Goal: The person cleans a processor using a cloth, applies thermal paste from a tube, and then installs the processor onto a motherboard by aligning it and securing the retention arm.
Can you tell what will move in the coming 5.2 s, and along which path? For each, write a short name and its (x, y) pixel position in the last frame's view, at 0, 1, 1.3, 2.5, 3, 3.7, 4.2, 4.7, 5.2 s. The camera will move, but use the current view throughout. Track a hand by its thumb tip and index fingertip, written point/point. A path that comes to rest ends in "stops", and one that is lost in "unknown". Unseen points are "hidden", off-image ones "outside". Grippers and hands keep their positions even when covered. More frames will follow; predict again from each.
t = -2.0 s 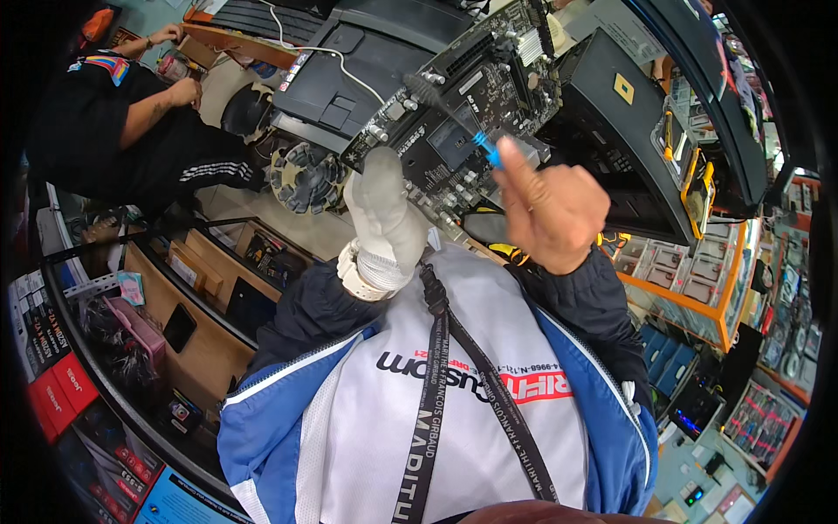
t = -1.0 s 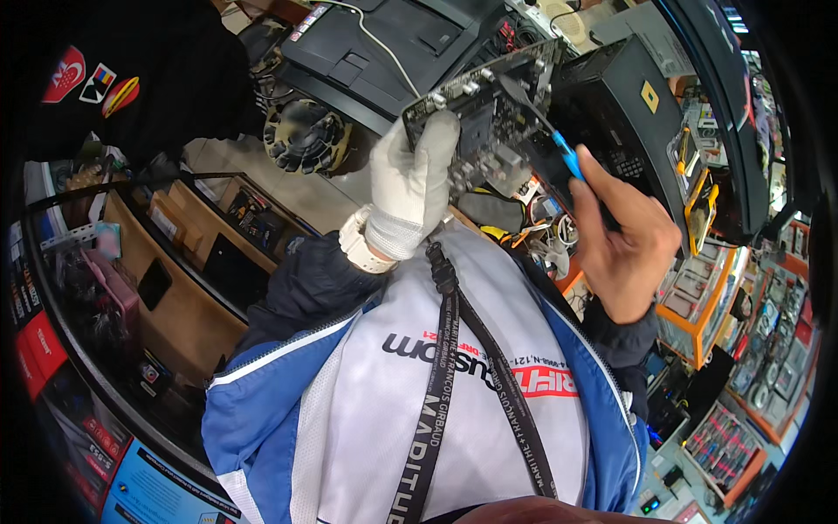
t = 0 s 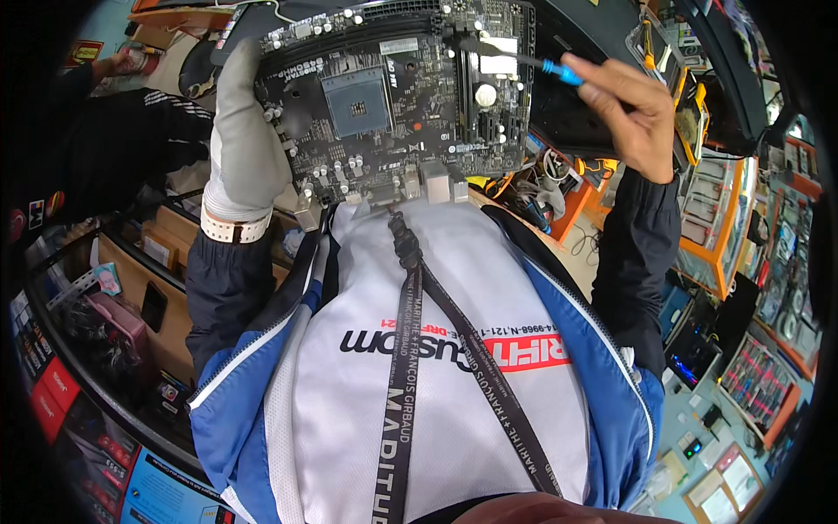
black motherboard: (395, 100) (368, 65) (361, 55) (336, 53) (357, 59) (350, 51) (336, 40) (316, 41) (292, 32)
blue-handled brush: (546, 65) (467, 139) (477, 118) (499, 144) (489, 163) (518, 153) (510, 162) (490, 154) (458, 160)
left hand: (236, 66)/(285, 37) (265, 111)/(225, 68) (256, 119)/(261, 98) (256, 116)/(200, 117) (200, 91)/(233, 58) (220, 80)/(263, 53) (217, 76)/(265, 40) (188, 84)/(241, 46) (158, 77)/(209, 24)
right hand: (590, 101)/(569, 74) (527, 166)/(512, 134) (496, 175)/(490, 136) (512, 178)/(508, 147) (491, 184)/(495, 155) (505, 169)/(517, 144) (504, 187)/(509, 161) (488, 187)/(484, 158) (465, 192)/(454, 167)

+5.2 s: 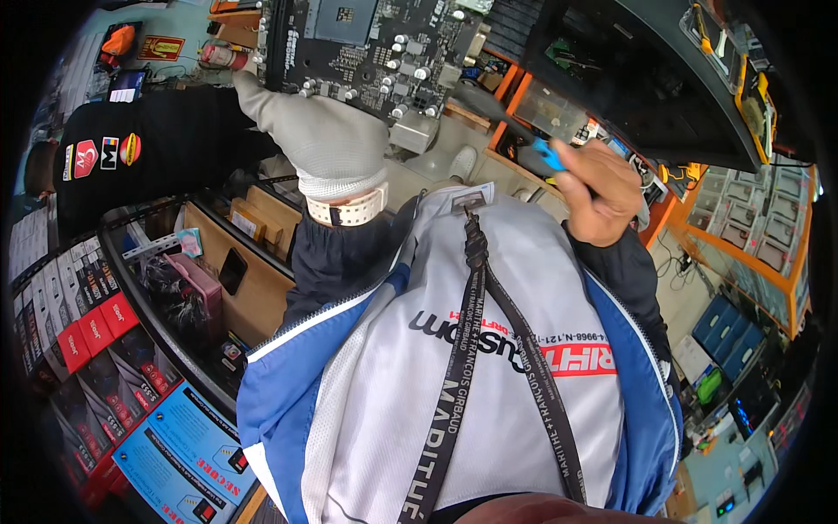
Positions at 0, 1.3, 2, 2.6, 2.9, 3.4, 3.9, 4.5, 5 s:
black motherboard: (373, 24) outside (413, 3) (416, 24) (415, 35) (409, 52) (415, 76) (397, 71) (383, 53)
blue-handled brush: (540, 145) (466, 116) (663, 31) (695, 57) (655, 111) (627, 82) (543, 14) (570, 33) (607, 62)
left hand: (250, 58)/(295, 17) (268, 94)/(253, 71) (247, 78)/(285, 32) (259, 97)/(282, 58) (252, 102)/(284, 57) (258, 125)/(253, 92) (228, 157)/(268, 102) (233, 151)/(267, 100) (218, 144)/(255, 84)
right hand: (547, 179)/(535, 152) (521, 131)/(491, 100) (654, 82)/(659, 48) (692, 119)/(696, 95) (670, 140)/(674, 117) (640, 133)/(638, 105) (631, 73)/(614, 27) (627, 72)/(603, 28) (642, 120)/(624, 59)

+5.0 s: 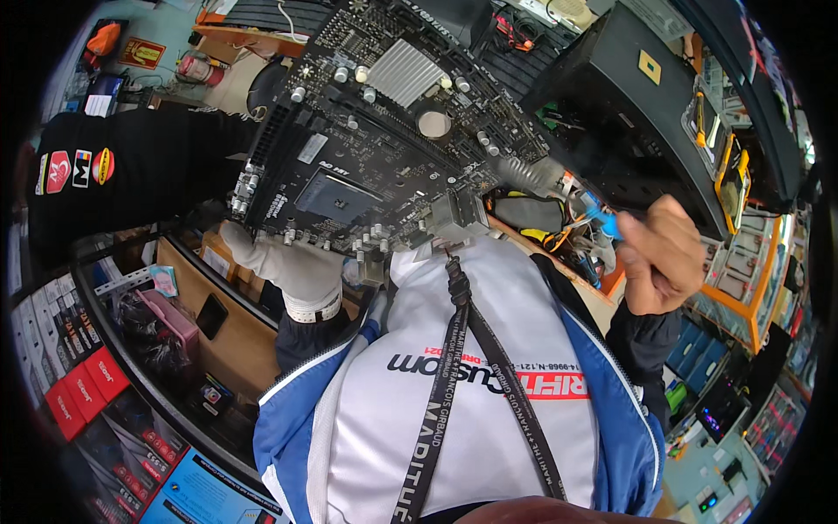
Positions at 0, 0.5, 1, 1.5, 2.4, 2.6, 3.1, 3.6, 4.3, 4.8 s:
black motherboard: (386, 151) (379, 138) (388, 143) (417, 172) (456, 175) (457, 170) (465, 176) (535, 158) (567, 133) (542, 126)
blue-handled brush: (588, 203) (555, 191) (634, 191) (591, 118) (542, 215) (530, 222) (785, 192) hidden hidden hidden
left hand: (226, 228)/(262, 170) (218, 231)/(254, 166) (224, 244)/(259, 174) (250, 262)/(298, 184) (356, 213)/(378, 180) (344, 214)/(368, 196) (317, 170)/(372, 138) (334, 135)/(372, 76) (368, 36)/outside outside
right hand: (606, 246)/(602, 212) (585, 230)/(585, 206) (643, 230)/(646, 196) (624, 186)/(621, 140) (621, 248)/(612, 218) (621, 256)/(611, 229) (783, 228)/(781, 223) unknown

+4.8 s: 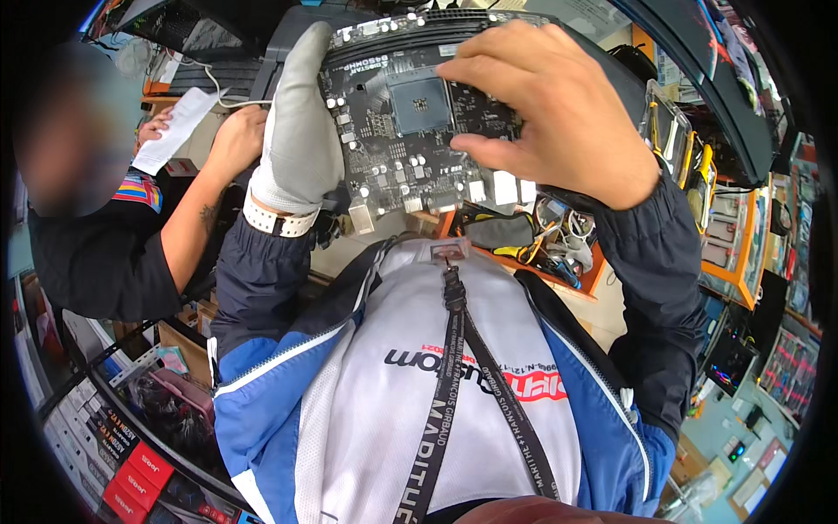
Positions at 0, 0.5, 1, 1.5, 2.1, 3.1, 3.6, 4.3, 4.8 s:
black motherboard: (439, 111) (426, 149) (423, 162) (440, 166) (423, 118) (504, 70) (504, 72) (514, 86) (516, 85)
Ryzen processor: hidden hidden hidden hidden (598, 94) (672, 190) (644, 183) (642, 170) (638, 152)
left hand: (308, 40)/(359, 29) (311, 78)/(363, 61) (322, 94)/(374, 80) (325, 128)/(344, 97) (282, 98)/(278, 60) outside/(478, 1) outside/(462, 3) (421, 30)/(477, 36) (412, 42)/(469, 38)
right hand: (482, 127)/(452, 62) (459, 162)/(442, 109) (462, 173)/(430, 120) (465, 127)/(449, 55) (611, 100)/(602, 62) (732, 242)/(733, 145) (717, 235)/(705, 137) (691, 200)/(682, 108) (676, 171)/(662, 90)

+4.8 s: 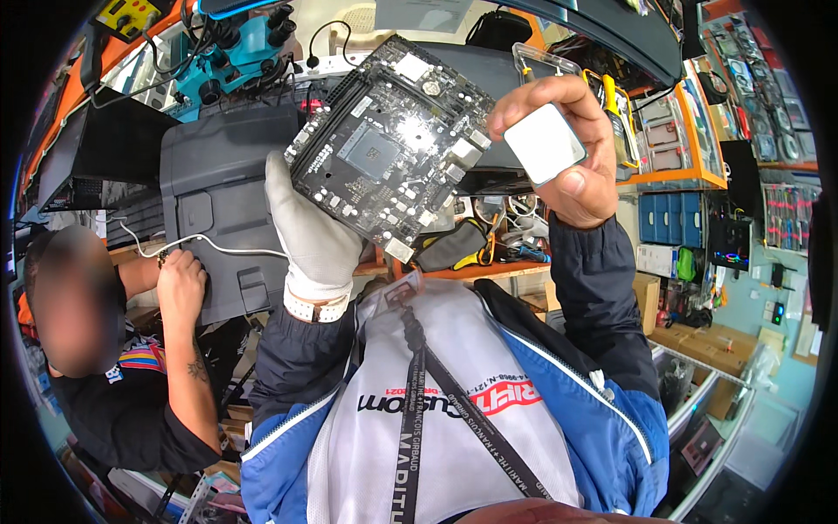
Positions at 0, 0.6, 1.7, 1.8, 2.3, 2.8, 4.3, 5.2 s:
black motherboard: (393, 144) (381, 152) (379, 157) (378, 158) (389, 155) (381, 152) (372, 156) (372, 155)
Ryzen processor: (543, 143) (403, 140) (384, 142) stops
left hand: (282, 154)/(331, 120) (287, 168)/(338, 128) (293, 170)/(347, 129) (293, 169)/(348, 129) (299, 171)/(343, 130) (298, 168)/(345, 127) stops
right hand: (571, 187)/(531, 95) (405, 157)/(412, 110) (391, 155)/(397, 132) (392, 156)/(399, 132) (397, 160)/(400, 124) (396, 161)/(401, 130) (397, 165)/(401, 141) (396, 157)/(399, 130)

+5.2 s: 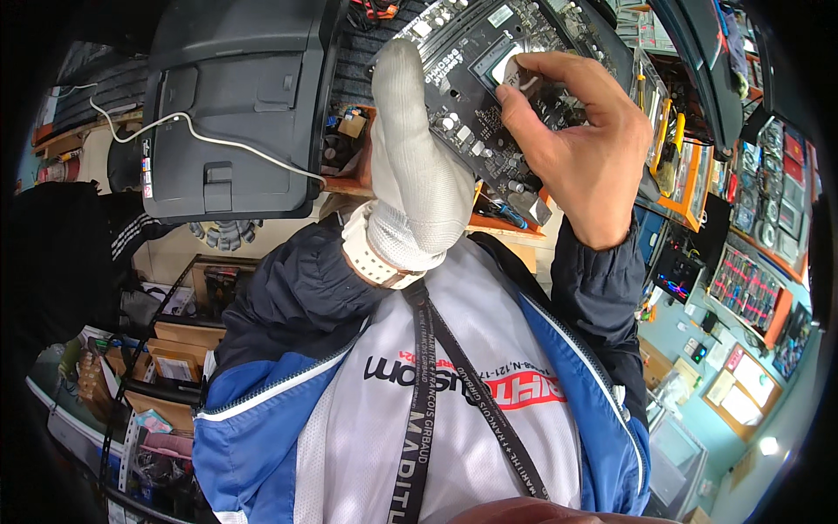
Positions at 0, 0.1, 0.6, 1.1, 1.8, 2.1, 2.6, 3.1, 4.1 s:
black motherboard: (508, 81) (506, 82) (499, 86) (481, 97) (493, 97) (499, 76) (497, 70) (494, 71) (489, 65)
Ryzen processor: (513, 71) (512, 72) (509, 71) (507, 72) (496, 76) (490, 48) (496, 47) stops
left hand: (387, 46)/(480, 24) (385, 45)/(482, 24) (367, 53)/(460, 27) (386, 55)/(475, 31) (390, 24)/(478, 11) outside outside outside outside
right hand: (517, 94)/(535, 66) (517, 95)/(534, 66) (514, 93)/(528, 65) (517, 94)/(523, 60) (532, 106)/(548, 44) (587, 82)/(605, 15) (528, 71)/(521, 21) (523, 64)/(518, 20) (523, 70)/(520, 30)

